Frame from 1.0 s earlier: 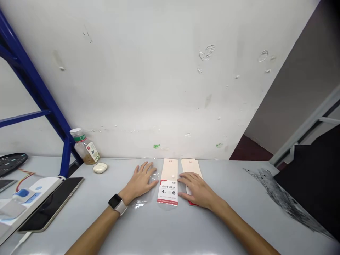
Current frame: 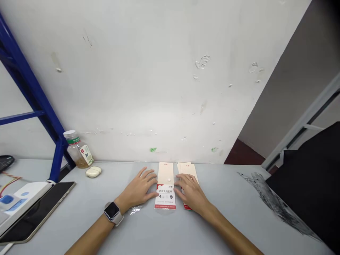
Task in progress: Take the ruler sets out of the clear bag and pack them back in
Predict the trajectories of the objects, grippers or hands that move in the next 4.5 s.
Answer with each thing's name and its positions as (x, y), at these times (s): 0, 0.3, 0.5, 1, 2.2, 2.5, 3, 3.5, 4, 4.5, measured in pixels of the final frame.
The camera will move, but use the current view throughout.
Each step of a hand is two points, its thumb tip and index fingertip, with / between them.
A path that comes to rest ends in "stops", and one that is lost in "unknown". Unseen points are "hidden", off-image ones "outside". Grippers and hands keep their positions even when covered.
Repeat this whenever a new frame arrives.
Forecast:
red and cream ruler set card: (166, 185) (165, 185) (165, 186) (164, 185) (190, 182) (189, 186) (186, 185) (175, 185) (177, 187) (179, 186)
clear plastic bag: (166, 186) (165, 186) (165, 188) (164, 187) (140, 188) (139, 189) (141, 188) (153, 188) (154, 186) (155, 186)
left hand: (159, 194)/(161, 184) (159, 195)/(160, 185) (157, 186)/(158, 183) (155, 175)/(152, 170) (140, 167)/(137, 170) (133, 170)/(130, 173) (140, 171)/(135, 173) (149, 173)/(147, 171) (176, 212)/(180, 208) (182, 210)/(186, 211)
right hand: (176, 189)/(173, 187) (175, 188)/(173, 187) (175, 186)/(174, 188) (173, 186)/(174, 182) (195, 181)/(194, 168) (196, 186)/(194, 172) (194, 176)/(193, 171) (190, 176)/(188, 171) (188, 175)/(185, 169) (187, 172)/(183, 166)

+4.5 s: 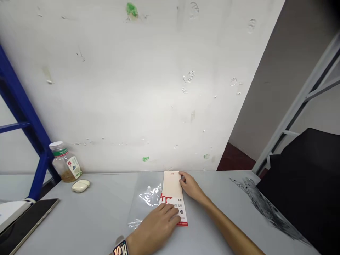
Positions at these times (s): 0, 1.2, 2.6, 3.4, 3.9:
left hand: (176, 224)/(180, 225) (156, 205)/(159, 191) (147, 207)/(151, 186) (147, 207)/(151, 185) unknown
right hand: (181, 181)/(177, 175) (173, 202)/(170, 186) unknown

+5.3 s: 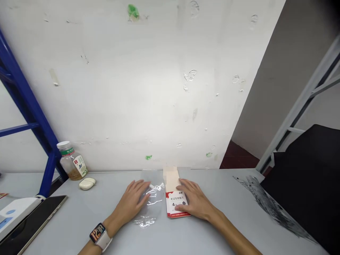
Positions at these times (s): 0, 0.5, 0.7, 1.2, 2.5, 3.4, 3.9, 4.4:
red and cream ruler set card: (174, 192) (180, 189) (177, 193) (174, 210) (168, 206) (166, 211) (164, 205) (141, 191)
red and cream ruler set card: hidden (177, 185) (177, 185) (177, 185) (177, 185) (177, 185) (177, 185) (174, 192)
clear plastic bag: (150, 198) (148, 205) (148, 207) (156, 213) (161, 208) (163, 211) (164, 206) (142, 193)
left hand: (149, 195)/(153, 184) (149, 194)/(148, 198) (149, 198)/(148, 202) (158, 203)/(159, 209) (153, 194)/(150, 195) (150, 188)/(151, 181) (155, 193)/(152, 178) (137, 184)/(133, 171)
right hand: (176, 208)/(176, 191) (180, 192)/(184, 194) (179, 191)/(181, 179) (176, 201)/(173, 194) (172, 196)/(178, 206) (171, 205)/(179, 211) (170, 200)/(175, 209) (176, 191)/(175, 200)

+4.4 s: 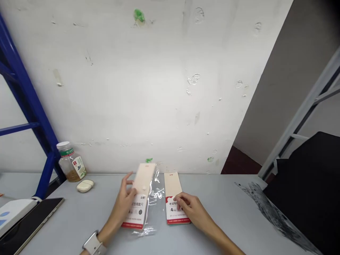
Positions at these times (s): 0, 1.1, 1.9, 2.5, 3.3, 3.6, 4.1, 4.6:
red and cream ruler set card: (140, 196) (124, 201) stops
red and cream ruler set card: (175, 198) (178, 197) (174, 216) (165, 218) (166, 214) (162, 216) (164, 211) (160, 212)
clear plastic bag: (141, 198) (124, 203) stops
clear plastic bag: (155, 200) (152, 206) (155, 221) (153, 220) (156, 216) (156, 218) (160, 215) (159, 214)
left hand: (136, 187)/(133, 174) (148, 198)/(153, 197) (159, 205)/(160, 210) (160, 206)/(162, 211) (151, 194)/(146, 189) (153, 195)/(148, 190) (155, 195)/(149, 199) (154, 195)/(151, 199)
right hand: (177, 197)/(176, 206) (183, 199)/(183, 195) (179, 206)/(179, 192) (170, 210)/(171, 203) (173, 207)/(173, 198) (170, 209)/(170, 201) (173, 203)/(172, 201) (170, 205)/(167, 202)

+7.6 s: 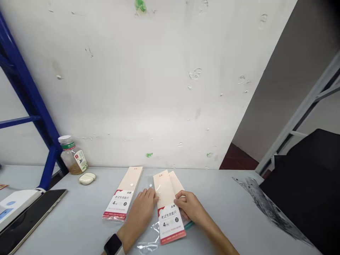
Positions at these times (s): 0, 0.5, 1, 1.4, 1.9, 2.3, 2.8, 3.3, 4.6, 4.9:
red and cream ruler set card: (167, 205) (163, 207) (168, 206) (167, 207) (168, 208) (169, 207) (168, 211) (162, 211) (167, 203) (169, 204)
clear plastic bag: (150, 212) (150, 213) (151, 212) (150, 213) (152, 211) (152, 211) (151, 214) (152, 214) (160, 208) (159, 208)
left hand: (157, 197)/(157, 204) (156, 197)/(156, 204) (156, 196)/(156, 204) (158, 196)/(159, 202) (158, 199)/(159, 202) (157, 198)/(160, 201) (160, 200)/(160, 205) (158, 199)/(161, 201) (155, 190)/(153, 184) (154, 188)/(151, 183)
right hand: (173, 202)/(178, 203) (169, 203)/(174, 204) (173, 203)/(180, 206) (172, 199)/(179, 210) (175, 201)/(180, 208) (176, 199)/(179, 206) (172, 199)/(178, 207) (167, 198)/(172, 208) (174, 194)/(179, 205) (176, 194)/(182, 205)

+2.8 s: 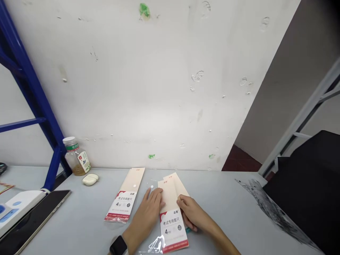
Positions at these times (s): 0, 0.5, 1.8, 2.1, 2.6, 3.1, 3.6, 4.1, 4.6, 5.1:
red and cream ruler set card: (171, 212) (165, 212) (171, 204) (172, 205) (173, 205) (176, 203) (173, 203) (168, 203) (166, 203) (160, 199)
clear plastic bag: (154, 215) (155, 215) (163, 209) (162, 209) (164, 209) (162, 208) (162, 205) (164, 204) (165, 204) (160, 201)
left hand: (163, 201)/(163, 206) (161, 200)/(164, 202) (158, 191)/(156, 185) (157, 189)/(153, 184) (162, 191)/(160, 188) (162, 192)/(160, 188) (165, 195)/(160, 189) (167, 200)/(163, 190) (168, 201)/(168, 193) (161, 193)/(159, 181)
right hand: (175, 200)/(181, 208) (170, 200)/(176, 209) (177, 195)/(182, 206) (179, 195)/(185, 206) (177, 196)/(184, 204) (181, 198)/(189, 204) (177, 198)/(183, 205) (175, 197)/(177, 201) stops

